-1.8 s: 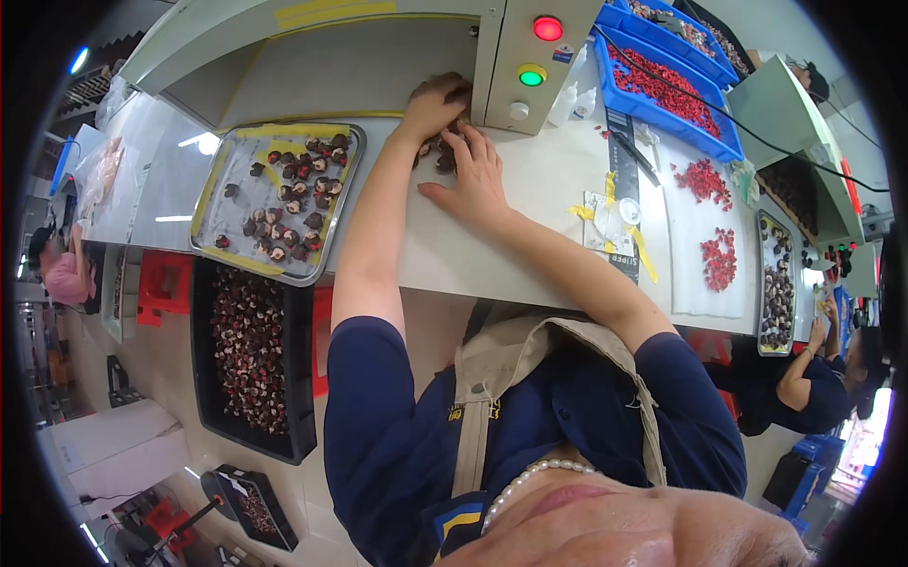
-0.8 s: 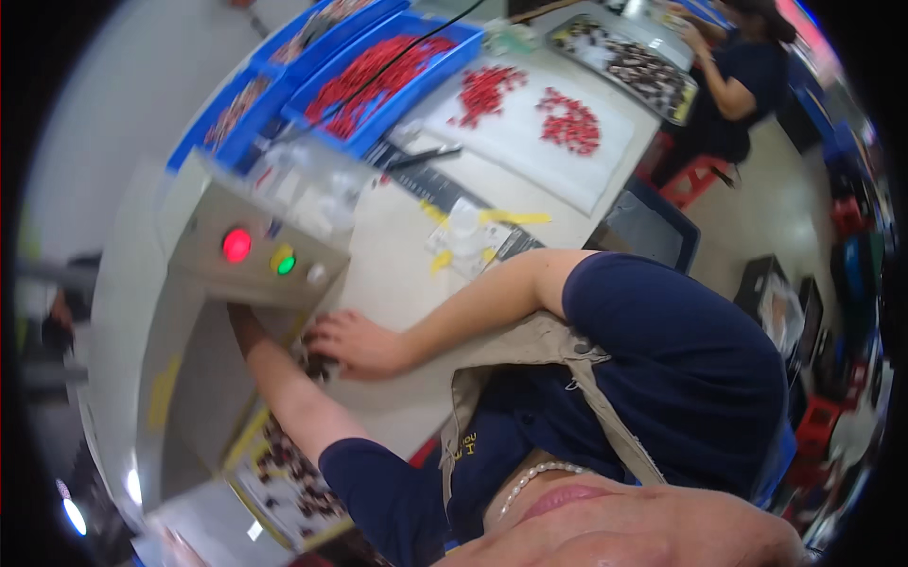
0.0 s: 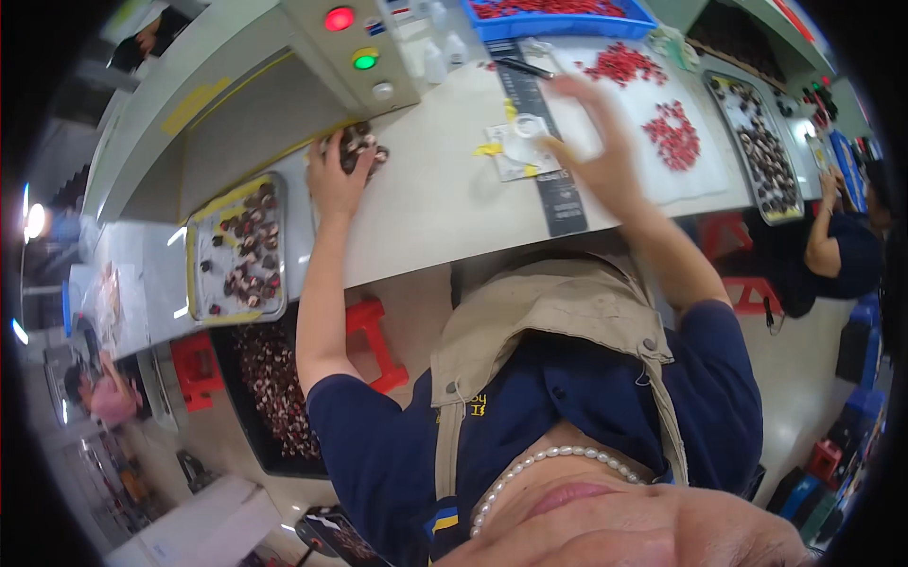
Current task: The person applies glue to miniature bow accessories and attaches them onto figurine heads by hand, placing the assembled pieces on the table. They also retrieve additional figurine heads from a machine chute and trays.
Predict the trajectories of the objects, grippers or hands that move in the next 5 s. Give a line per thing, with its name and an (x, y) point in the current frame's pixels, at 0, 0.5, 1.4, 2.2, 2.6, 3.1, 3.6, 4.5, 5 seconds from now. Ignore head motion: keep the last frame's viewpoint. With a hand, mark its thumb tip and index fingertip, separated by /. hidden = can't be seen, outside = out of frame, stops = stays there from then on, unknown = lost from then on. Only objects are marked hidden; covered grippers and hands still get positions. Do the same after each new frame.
metal tray with white liner: (756, 146) (752, 143) (769, 166) (256, 231) (241, 162) (242, 164) (240, 203) (759, 168) (766, 150)
left hand: (367, 151)/(336, 132) (288, 213)/(262, 204) (539, 160)/(529, 119) (168, 320)/(170, 297) (164, 200)/(170, 188) (168, 203)/(174, 194) (165, 286)/(165, 271) outside (370, 240)/(368, 229)
right hand: (540, 141)/(555, 90) (781, 199)/(781, 200) (821, 248)/(814, 232) (328, 176)/(322, 188) (300, 96)/(283, 116) (300, 104)/(289, 122) (299, 147)/(291, 164) (781, 228)/(782, 213) (795, 229)/(790, 232)

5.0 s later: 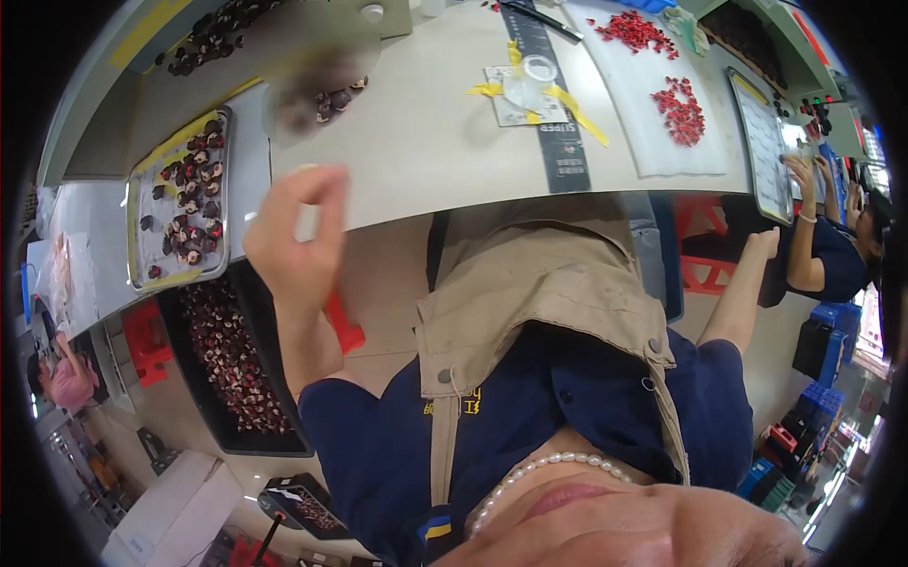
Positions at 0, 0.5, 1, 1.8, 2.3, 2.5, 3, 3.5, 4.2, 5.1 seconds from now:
brown-haired figurine head: hidden (287, 129) (440, 137) (555, 139) (525, 142) (524, 144) (526, 142) (535, 129) (543, 128) (551, 143)
miniature red bow: hidden hidden hidden (622, 129) (546, 65) (538, 67) (529, 65) (535, 59) (550, 122) (532, 129)
left hand: (339, 181)/(338, 166) (301, 132)/(287, 117) (432, 143)/(427, 118) (543, 141)/(545, 123) (520, 147)/(524, 126) (518, 149)/(525, 128) (524, 149)/(530, 128) (533, 134)/(530, 113) (547, 139)/(540, 115) (551, 154)/(549, 132)
right hand: (776, 223)/(771, 224) (696, 138)/(695, 136) (666, 114)/(664, 107) (622, 127)/(623, 122) (555, 57)/(555, 53) (546, 58)/(548, 56) (543, 57)/(542, 56) (546, 56)/(550, 51) (560, 117)/(566, 113) (560, 142)/(578, 142)

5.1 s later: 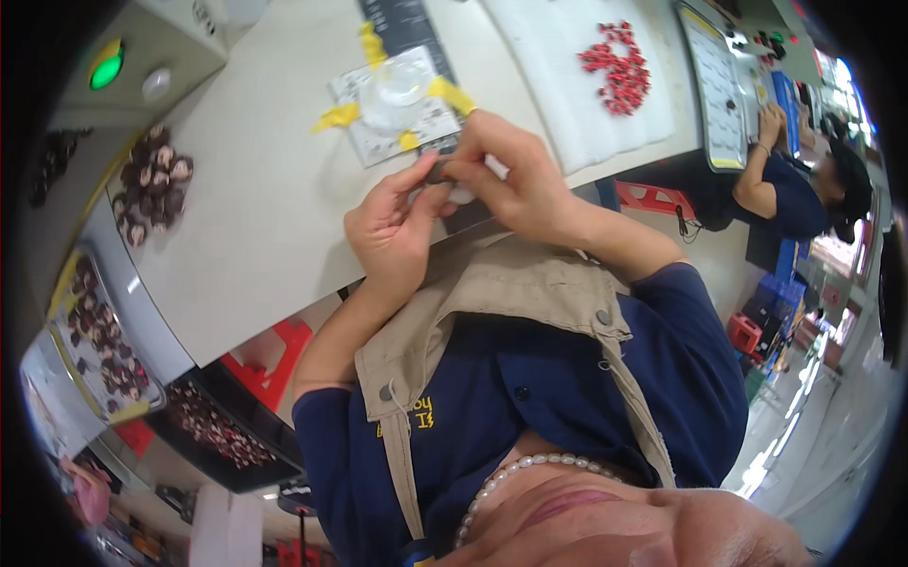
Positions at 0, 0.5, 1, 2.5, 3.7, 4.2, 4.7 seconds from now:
brown-haired figurine head: (441, 170) (408, 172) (239, 243) hidden hidden hidden hidden
brown-haired figurine head: hidden hidden hidden (402, 174) (421, 150) (429, 150) (437, 154)
miniature red bow: hidden hidden hidden (449, 76) (448, 130) (445, 145) (449, 152)
left hand: (444, 188)/(437, 154) (380, 184)/(396, 140) (222, 259)/(228, 219) (395, 187)/(400, 148) (414, 157)/(407, 118) (426, 161)/(419, 127) (437, 168)/(427, 135)
right hand: (454, 171)/(479, 167) (603, 89)/(611, 85) (585, 67)/(587, 66) (446, 62)/(443, 61) (452, 122)/(465, 119) (452, 131)/(469, 127) (461, 143)/(475, 133)

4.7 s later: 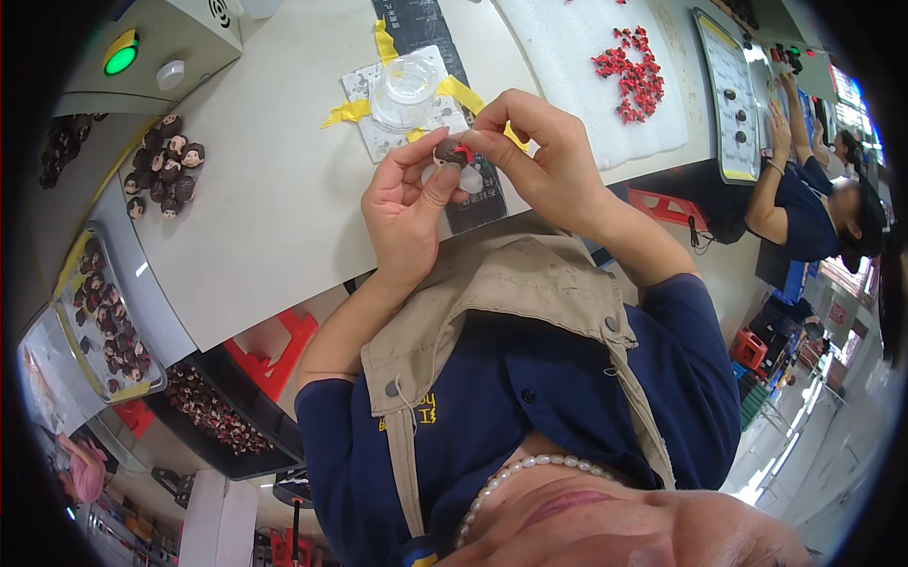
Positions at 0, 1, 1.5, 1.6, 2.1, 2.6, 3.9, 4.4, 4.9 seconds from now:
brown-haired figurine head: (450, 153) (110, 315) hidden hidden hidden hidden hidden hidden hidden
brown-haired figurine head: hidden hidden (169, 215) (177, 216) (404, 199) (438, 153) (464, 183) (113, 331) hidden
miniature red bow: hidden hidden (526, 81) (489, 67) (415, 72) (454, 125) (457, 186) hidden hidden
left hand: (450, 168)/(441, 134) (110, 308)/(99, 312) (177, 215)/(163, 200) (189, 219)/(173, 202) (397, 212)/(400, 168) (431, 165)/(431, 126) (437, 195)/(433, 159) (112, 318)/(102, 323) (203, 187)/(190, 168)
right hand: (474, 143)/(489, 135) (626, 107)/(624, 99) (561, 71)/(545, 58) (524, 64)/(510, 53) (427, 66)/(435, 58) (467, 119)/(472, 123) (493, 173)/(500, 166) (621, 109)/(619, 102) (528, 79)/(526, 71)

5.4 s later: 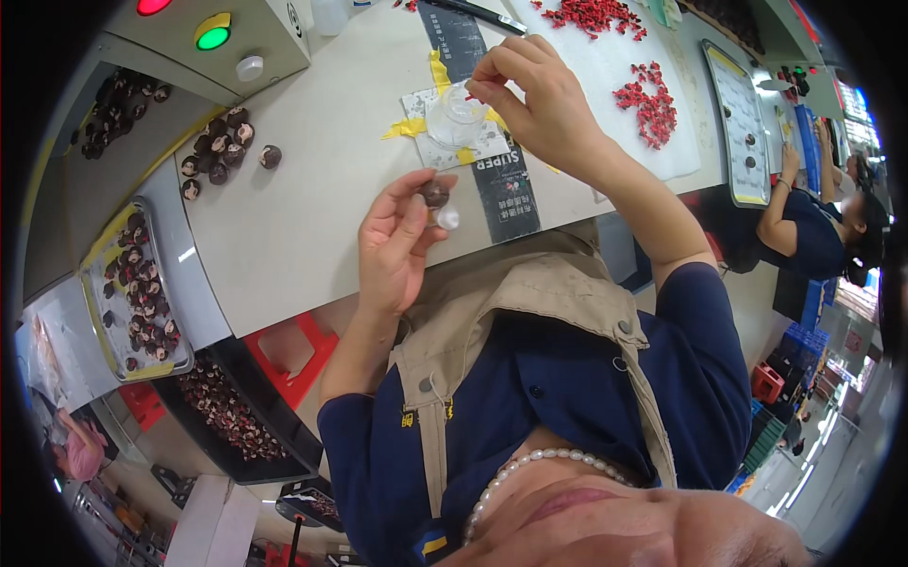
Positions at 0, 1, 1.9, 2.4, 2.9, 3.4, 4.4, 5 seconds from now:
brown-haired figurine head: (434, 193) (480, 165) (493, 184) (152, 306) hidden hidden hidden hidden
brown-haired figurine head: (270, 156) (270, 156) (270, 156) (270, 156) (277, 156) (429, 186) (477, 168) (484, 174)
miniature red bow: (471, 96) (495, 160) (214, 258) (148, 299) hidden hidden hidden hidden
miniature red bow: hidden hidden hidden hidden (609, 73) (546, 109) (494, 157) (495, 176)
left hand: (421, 199)/(428, 169) (482, 177)/(473, 145) (493, 196)/(485, 166) (158, 297)/(144, 297) (290, 162)/(280, 138) (421, 193)/(422, 161) (470, 176)/(466, 146) (481, 186)/(473, 157)
right hand: (478, 85)/(488, 81) (500, 151)/(508, 145) (515, 179)/(520, 175) (616, 105)/(623, 99) (609, 95)/(614, 91) (558, 104)/(543, 103) (502, 152)/(510, 149) (504, 171)/(513, 160)

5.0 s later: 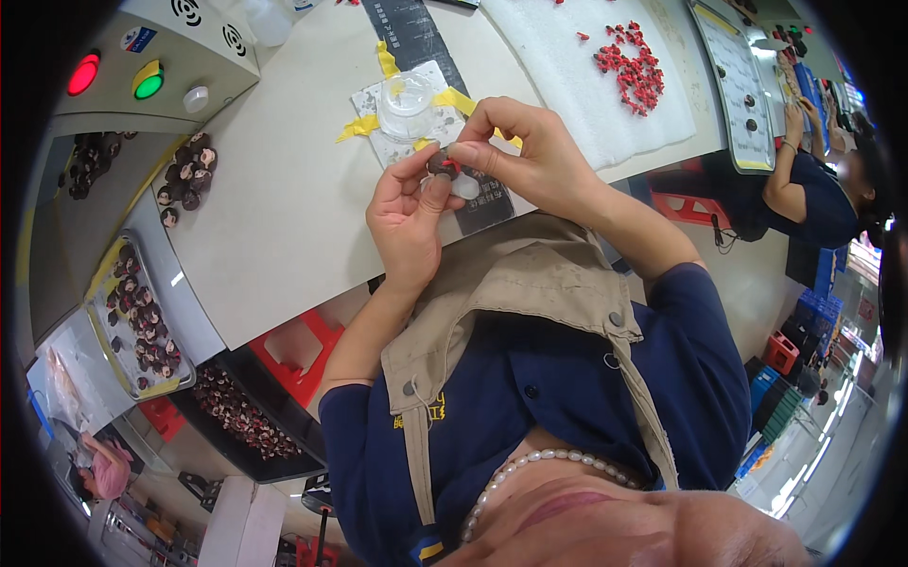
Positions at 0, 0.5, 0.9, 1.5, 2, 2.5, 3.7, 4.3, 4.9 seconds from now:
brown-haired figurine head: (441, 164) (434, 178) (403, 180) hidden hidden hidden hidden hidden hidden
brown-haired figurine head: (169, 217) (169, 217) (169, 217) (169, 217) (160, 226) (354, 190) (427, 169) (442, 161) (447, 171)
miniature red bow: (451, 166) (438, 173) (390, 171) hidden hidden hidden hidden hidden hidden
miniature red bow: hidden hidden hidden hidden (532, 82) (530, 96) (405, 91) (449, 158) hidden
left hand: (441, 178)/(431, 146) (422, 182)/(429, 151) (378, 182)/(413, 145) (158, 292)/(146, 293) (169, 221)/(155, 212) (348, 201)/(341, 162) (428, 180)/(423, 146) (442, 169)/(433, 136) (449, 183)/(438, 151)
right hand: (460, 159)/(471, 145) (470, 148)/(468, 147) (575, 34)/(579, 27) (568, 61)/(562, 54) (550, 80)/(526, 77) (546, 92)/(520, 87) (412, 83)/(423, 77) (453, 147)/(468, 141) (452, 164)/(467, 161)

